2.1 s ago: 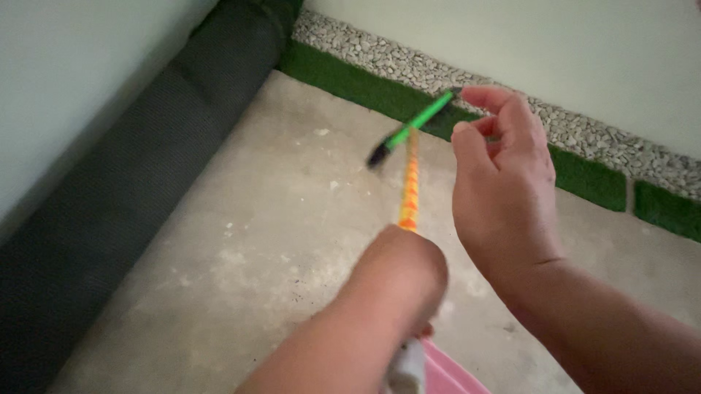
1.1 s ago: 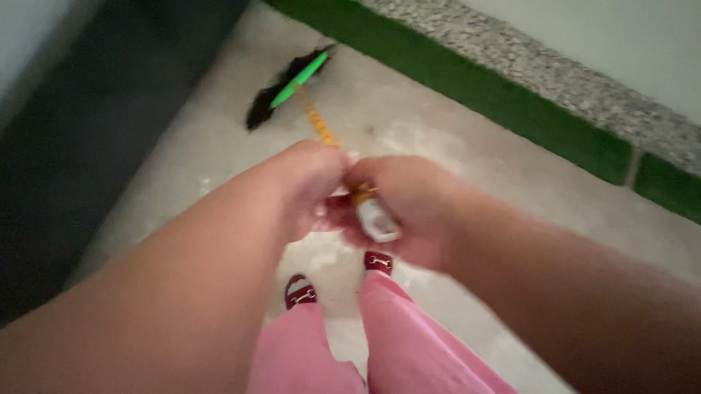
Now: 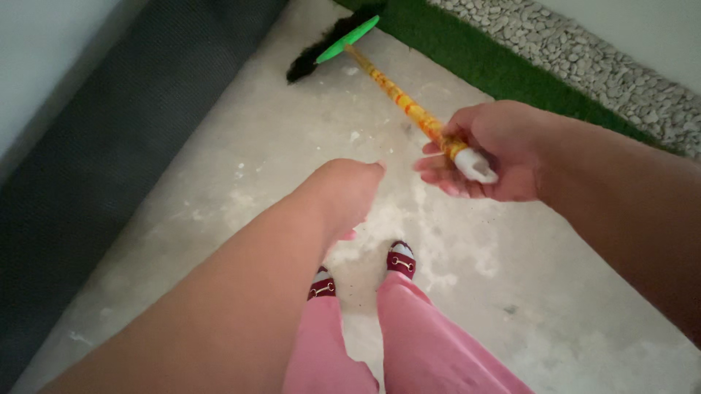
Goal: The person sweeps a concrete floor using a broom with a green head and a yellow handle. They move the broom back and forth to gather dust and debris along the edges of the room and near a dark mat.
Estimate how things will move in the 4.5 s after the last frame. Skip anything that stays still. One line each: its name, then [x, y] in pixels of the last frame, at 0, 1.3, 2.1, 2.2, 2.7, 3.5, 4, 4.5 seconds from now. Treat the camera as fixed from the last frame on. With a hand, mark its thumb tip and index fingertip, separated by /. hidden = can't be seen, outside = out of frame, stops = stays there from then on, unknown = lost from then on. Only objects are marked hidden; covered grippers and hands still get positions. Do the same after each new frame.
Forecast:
broom with green head and yellow handle: [396, 95] [561, 255] [357, 156] [351, 155] [491, 209] [526, 181] [450, 190] [494, 148]
left hand: [381, 164]/[375, 193] [418, 216]/[410, 218] [393, 211]/[399, 213] [394, 216]/[399, 215] [443, 201]/[427, 205] [496, 206]/[472, 210] [466, 211]/[446, 217] [537, 191]/[512, 208]
right hand: [455, 132]/[440, 151] [591, 308]/[571, 316] [400, 219]/[407, 243] [398, 217]/[407, 240] [526, 274]/[523, 300] [530, 287]/[509, 291] [504, 272]/[495, 281] [503, 248]/[492, 249]

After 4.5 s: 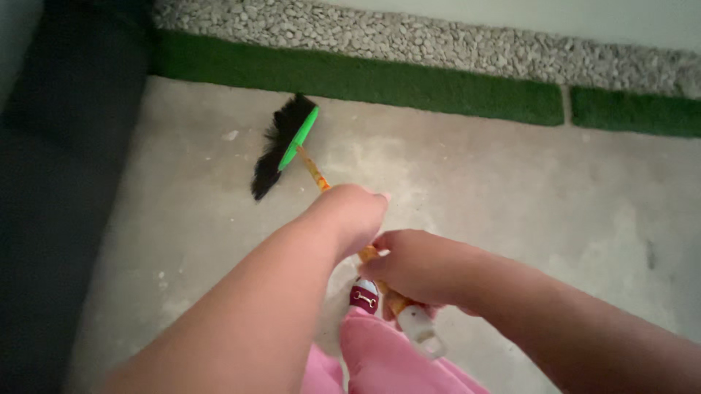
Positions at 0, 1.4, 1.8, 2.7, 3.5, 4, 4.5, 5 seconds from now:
broom with green head and yellow handle: [321, 182] [195, 183] [139, 276] [111, 235] [5, 284] [204, 382] [153, 302] [79, 266]
left hand: [381, 197]/[377, 217] [251, 257]/[244, 256] [175, 323]/[179, 315] [196, 288]/[203, 283] [123, 265]/[131, 260] [143, 284]/[159, 273] [192, 286]/[194, 286] [124, 294]/[124, 283]
right hand: [366, 269]/[369, 268] [143, 316]/[158, 320] [34, 386]/[54, 392] [19, 346]/[33, 371] outside outside outside outside/[61, 341]

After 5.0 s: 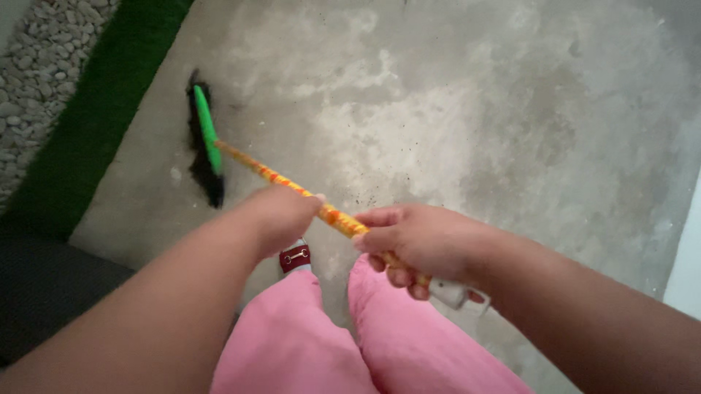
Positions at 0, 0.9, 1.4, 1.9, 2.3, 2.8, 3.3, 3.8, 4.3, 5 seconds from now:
broom with green head and yellow handle: [287, 184] [309, 137] [408, 176] [432, 80] [363, 61] outside outside outside outside outside
left hand: [321, 199]/[308, 215] [301, 132]/[289, 160] [329, 193]/[307, 213] [396, 127]/[380, 154] [379, 106]/[361, 133] [279, 31]/[270, 64] outside/[264, 5] outside outside [207, 12]/[248, 10]
right hand: [357, 243]/[346, 228] [400, 220]/[380, 191] [494, 213]/[476, 201] [514, 155]/[486, 133] [440, 153]/[408, 132] [260, 34]/[270, 32] outside outside outside [97, 25]/[181, 58]

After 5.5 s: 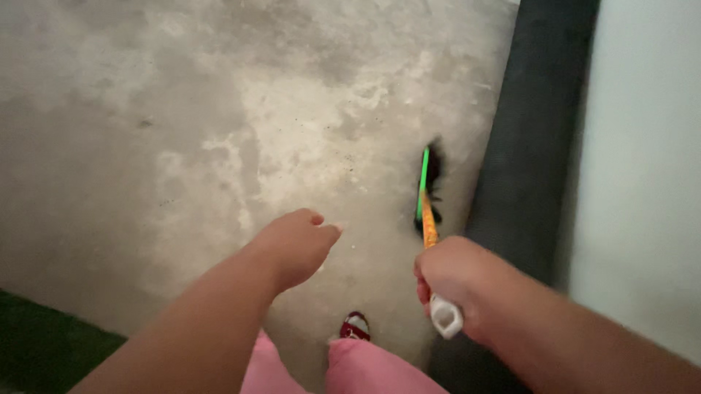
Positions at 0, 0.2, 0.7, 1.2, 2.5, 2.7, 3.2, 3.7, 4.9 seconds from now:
broom with green head and yellow handle: [428, 222] [385, 225] [172, 186] [110, 157] [92, 158] [106, 134] [347, 132] [368, 178] [435, 80]
left hand: [335, 228]/[316, 221] [327, 228]/[314, 243] [215, 202]/[225, 227] [150, 174]/[167, 193] [162, 193]/[164, 220] [160, 182]/[163, 208] [212, 166]/[214, 192] [251, 153]/[246, 173] [330, 100]/[320, 130]
right hand: [418, 272]/[416, 284] [371, 261]/[378, 265] [147, 242]/[147, 251] [110, 252]/[126, 237] [105, 195]/[114, 198] [121, 201]/[131, 198] [336, 173]/[342, 177] [359, 181]/[367, 181] [430, 115]/[434, 121]

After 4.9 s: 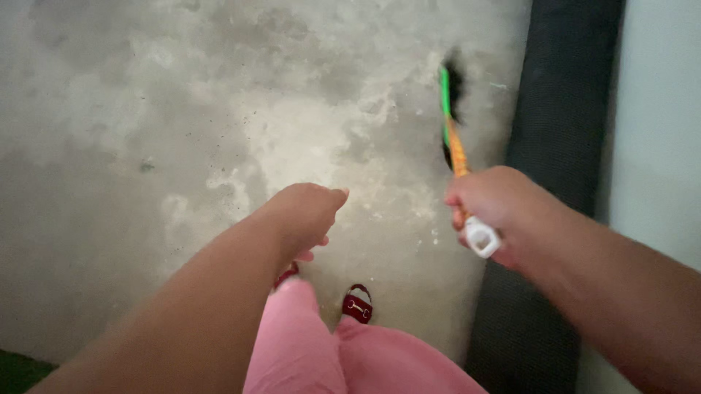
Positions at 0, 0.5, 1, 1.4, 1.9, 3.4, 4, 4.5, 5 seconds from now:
broom with green head and yellow handle: [458, 155] [375, 147] [225, 38] outside [448, 64] outside outside outside outside
left hand: [340, 192]/[332, 220] [317, 159]/[308, 180] [267, 84]/[268, 115] [278, 67]/[268, 93] [289, 54]/[284, 81] [364, 6]/[353, 35] [369, 16]/[358, 43] [341, 4]/[349, 7] outside
right hand: [454, 197]/[459, 201] [364, 186]/[368, 187] [250, 90]/[255, 91] [304, 19]/[309, 29] [459, 81]/[461, 89] outside [416, 23]/[420, 23] outside outside

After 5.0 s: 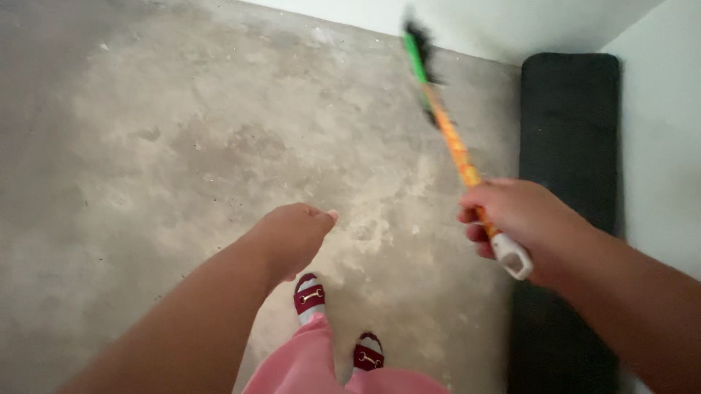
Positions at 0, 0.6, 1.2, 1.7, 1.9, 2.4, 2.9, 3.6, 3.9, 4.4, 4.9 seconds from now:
broom with green head and yellow handle: [455, 142] [411, 181] [261, 84] [452, 69] [494, 92] [406, 61] outside outside [532, 2] outside outside
left hand: [327, 218]/[321, 235] [294, 180]/[287, 201] [256, 178]/[261, 182] [308, 112]/[305, 134] [312, 88]/[308, 110] [341, 71]/[335, 98] [349, 53]/[340, 78] [408, 12]/[398, 35] outside/[373, 19] outside outside/[351, 5]
right hand: [466, 201]/[464, 210] [407, 206]/[413, 208] [308, 109]/[320, 110] [461, 116]/[464, 122] [515, 108]/[517, 113] [395, 89]/[400, 88] outside outside outside outside outside

